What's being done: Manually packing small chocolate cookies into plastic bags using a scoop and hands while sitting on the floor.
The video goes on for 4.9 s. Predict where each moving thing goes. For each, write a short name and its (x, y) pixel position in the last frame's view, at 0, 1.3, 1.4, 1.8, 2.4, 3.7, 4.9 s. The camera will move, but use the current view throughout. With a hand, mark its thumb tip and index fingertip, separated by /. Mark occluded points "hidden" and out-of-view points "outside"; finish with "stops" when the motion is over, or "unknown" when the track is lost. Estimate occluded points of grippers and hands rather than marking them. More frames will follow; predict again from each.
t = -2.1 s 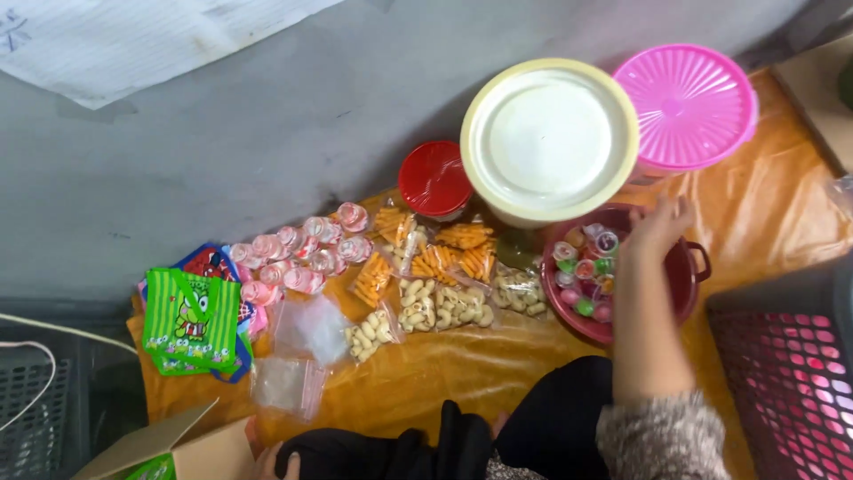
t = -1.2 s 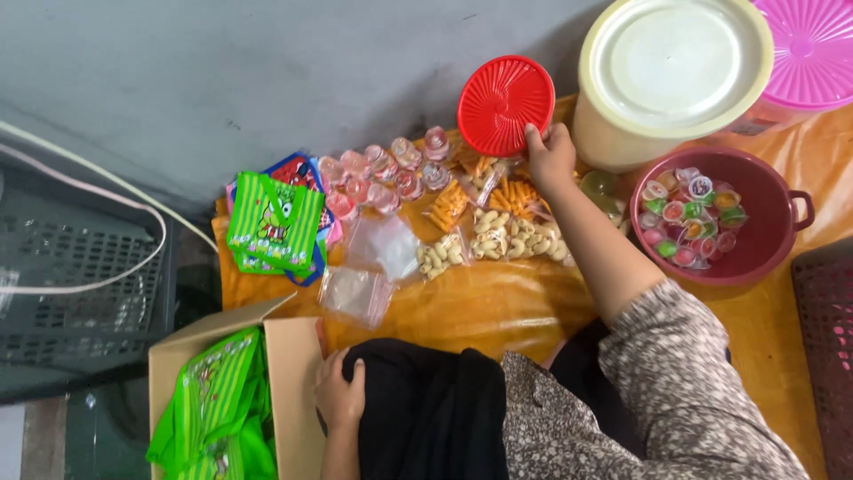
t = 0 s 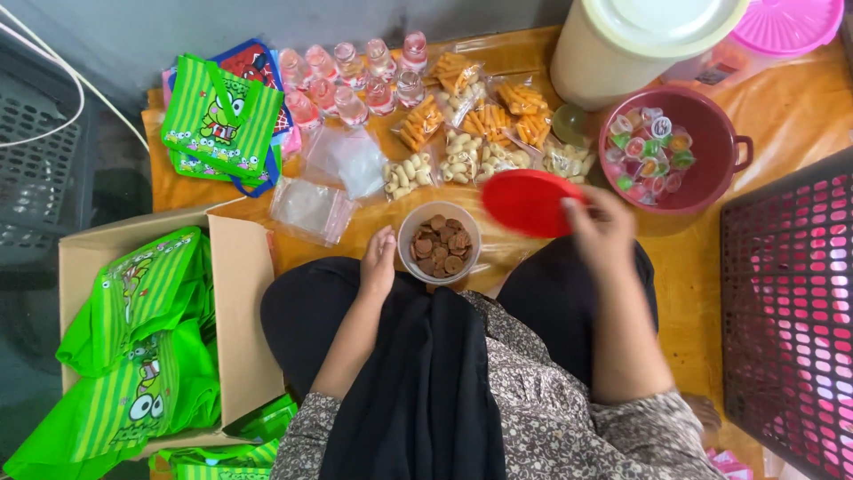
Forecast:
red round lid: (533, 203) (692, 311) stops
olive green scoop: (574, 129) (574, 129) (574, 129) (561, 139) (535, 157) (453, 236) (459, 239)
small clear zip bag: hidden (353, 152) (360, 158) (373, 218) (410, 248) (378, 242) hidden
bag of pale curved snacks: (568, 160) (568, 160) (568, 160) (574, 161) (537, 181) stops
left hand: (393, 235)/(390, 225) (323, 163)/(325, 156) (327, 172)/(332, 159) (345, 224)/(353, 202) (389, 257)/(380, 254) (379, 233)/(368, 238) (446, 289)/(456, 266)
right hand: (569, 206)/(575, 196) (577, 191)/(601, 147) (572, 191)/(604, 150) (584, 192)/(601, 157) (504, 220)/(505, 207) (490, 252)/(484, 245) (447, 304)/(447, 303)

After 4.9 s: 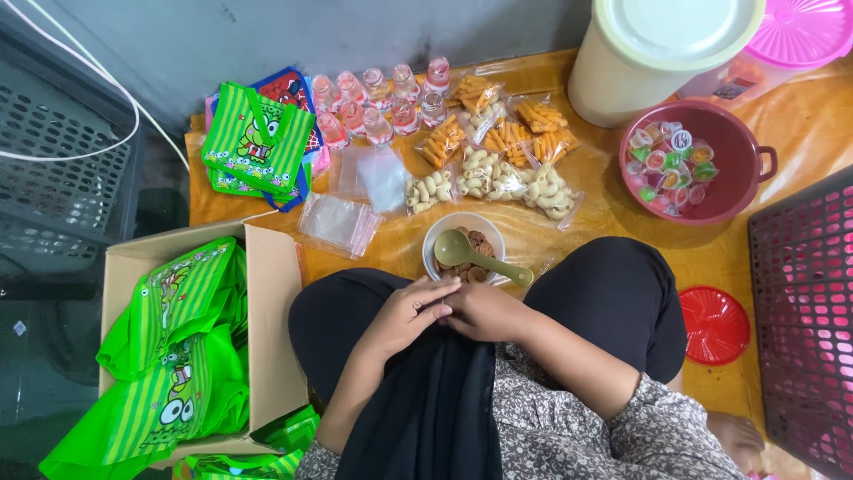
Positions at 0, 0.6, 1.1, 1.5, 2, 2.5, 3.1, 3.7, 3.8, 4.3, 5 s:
olive green scoop: (472, 256) (472, 256) (472, 256) (435, 259) (424, 255) (443, 251) (438, 259) (452, 256) (452, 256) (466, 221) (447, 236)
small clear zip bag: hidden (441, 324) (433, 282) (391, 275) (398, 277) (401, 277) (398, 278) (399, 275) (400, 274) (413, 261) (381, 322)
left hand: (449, 307)/(460, 284) (455, 354)/(460, 301) (442, 299)/(436, 267) (401, 254)/(393, 242) (406, 259)/(407, 250) (411, 263)/(410, 249) (410, 264)/(410, 248) (414, 264)/(410, 247) (415, 263)/(409, 246) (432, 276)/(408, 242) (394, 326)/(390, 308)
right hand: (451, 322)/(450, 321) (443, 349)/(449, 344) (467, 299)/(457, 279) (490, 298)/(486, 259) (453, 270)/(460, 248) (486, 257)/(483, 255) (465, 268)/(468, 265) (486, 247)/(483, 254) (483, 249)/(480, 257) (520, 226)/(512, 219) (477, 259)/(473, 250)

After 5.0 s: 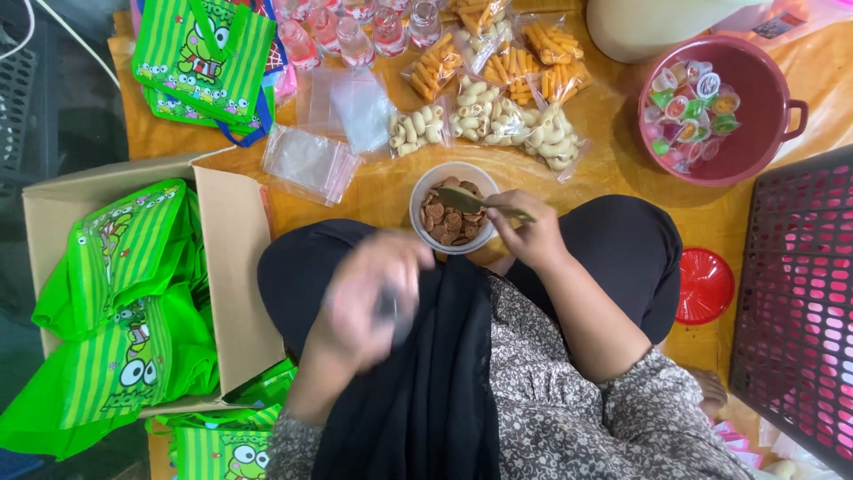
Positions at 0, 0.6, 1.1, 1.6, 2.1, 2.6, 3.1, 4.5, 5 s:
olive green scoop: (473, 203) (469, 209) (468, 212) (466, 222) (472, 218) (502, 189) (467, 195) (457, 209) (464, 202)
small clear zip bag: (392, 307) hidden hidden (453, 472) (374, 214) (410, 207) (414, 205) (403, 205) (403, 206)
left hand: (408, 312)/(403, 290) outside outside outside (401, 214)/(364, 188) (421, 224)/(405, 187) stops
right hand: (491, 213)/(487, 202) (479, 217)/(473, 208) (476, 221)/(470, 213) (477, 219)/(475, 215) (489, 201)/(489, 212) (545, 173)/(531, 173) (496, 221)/(491, 210) (463, 220)/(460, 214) (462, 215)/(464, 212)

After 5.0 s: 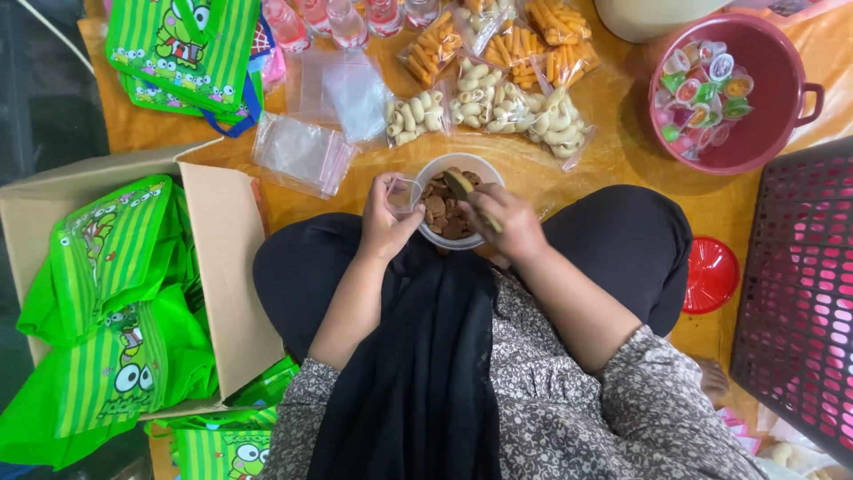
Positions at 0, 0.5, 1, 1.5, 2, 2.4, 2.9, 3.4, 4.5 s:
olive green scoop: (467, 193) (484, 187) (462, 199) (478, 189) (469, 208) (473, 207) (482, 209) (495, 182) (457, 212)
right hand: (465, 206)/(466, 202) (488, 200)/(487, 196) (458, 232)/(451, 219) (500, 180)/(494, 175) (483, 203)/(482, 195) (489, 201)/(485, 193) (500, 189)/(496, 186) (528, 185)/(519, 182) (468, 212)/(467, 209)

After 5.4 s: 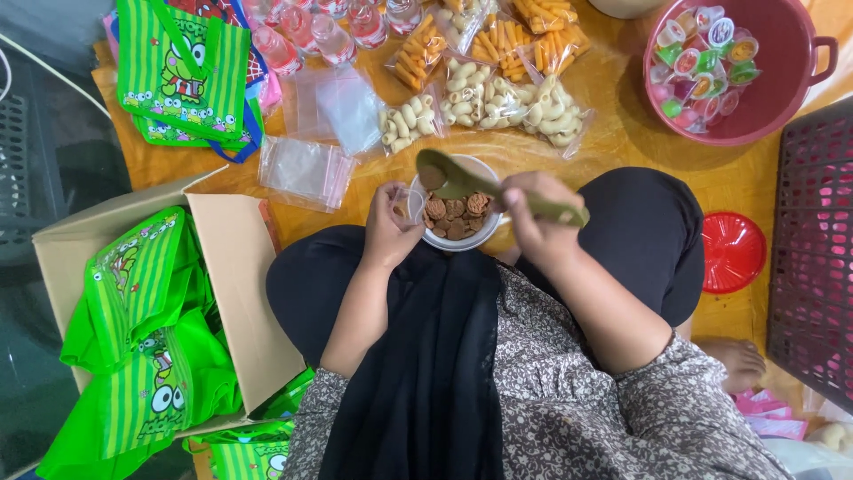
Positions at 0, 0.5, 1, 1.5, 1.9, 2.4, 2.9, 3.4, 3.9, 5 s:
olive green scoop: (473, 185) (460, 206) (453, 210) (457, 207) (457, 209) (461, 201) (432, 218) (738, 125) (588, 184) (476, 236)
small clear zip bag: (409, 205) (395, 199) (408, 220) (435, 259) (435, 257) (401, 232) (389, 220) (366, 217) (388, 251) (417, 227)
left hand: (421, 228)/(406, 191) (412, 217)/(393, 182) (420, 241)/(414, 202) (427, 278)/(431, 248) (430, 276)/(427, 245) (415, 256)/(410, 217) (405, 232)/(383, 202) (366, 227)/(347, 187) (365, 255)/(380, 205) (401, 215)/(401, 208)
right hand: (502, 193)/(495, 189) (463, 208)/(465, 201) (441, 211)/(444, 208) (467, 189)/(465, 189) (468, 188)/(466, 187) (486, 165)/(479, 172) (457, 247)/(451, 236) (715, 126)/(713, 115) (568, 206)/(574, 174) (438, 221)/(437, 211)

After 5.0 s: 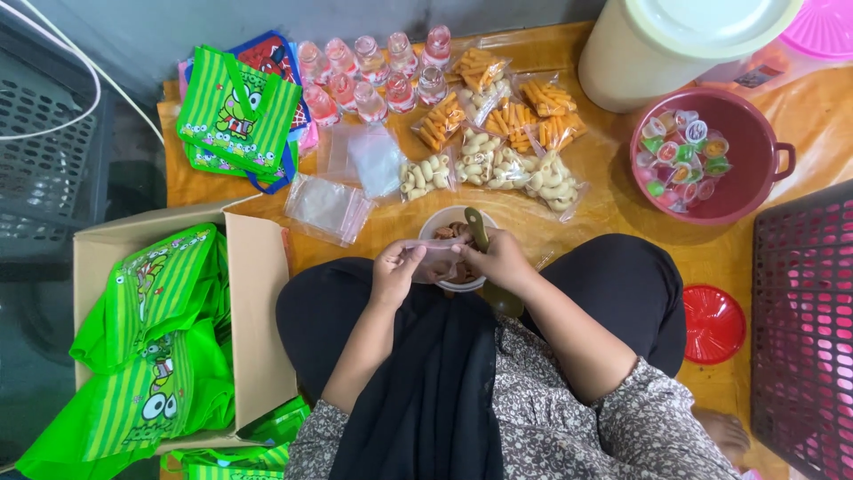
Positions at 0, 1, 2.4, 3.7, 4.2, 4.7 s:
olive green scoop: (490, 273) (477, 257) (585, 196) (536, 222) (499, 239) (495, 259)
small clear zip bag: (437, 261) (442, 258) (479, 127) stops
small clear zip bag: hidden hidden hidden (480, 240) (463, 270) (447, 276)
left hand: (425, 248)/(425, 244) (439, 258)/(440, 254) (428, 162)/(429, 153) (472, 264)/(481, 256) (458, 248)/(450, 243) (453, 255)/(436, 243)
right hand: (458, 256)/(458, 247) (452, 260)/(453, 252) (583, 157)/(568, 166) (494, 230)/(498, 206) (476, 257)/(473, 241) (470, 266)/(479, 257)

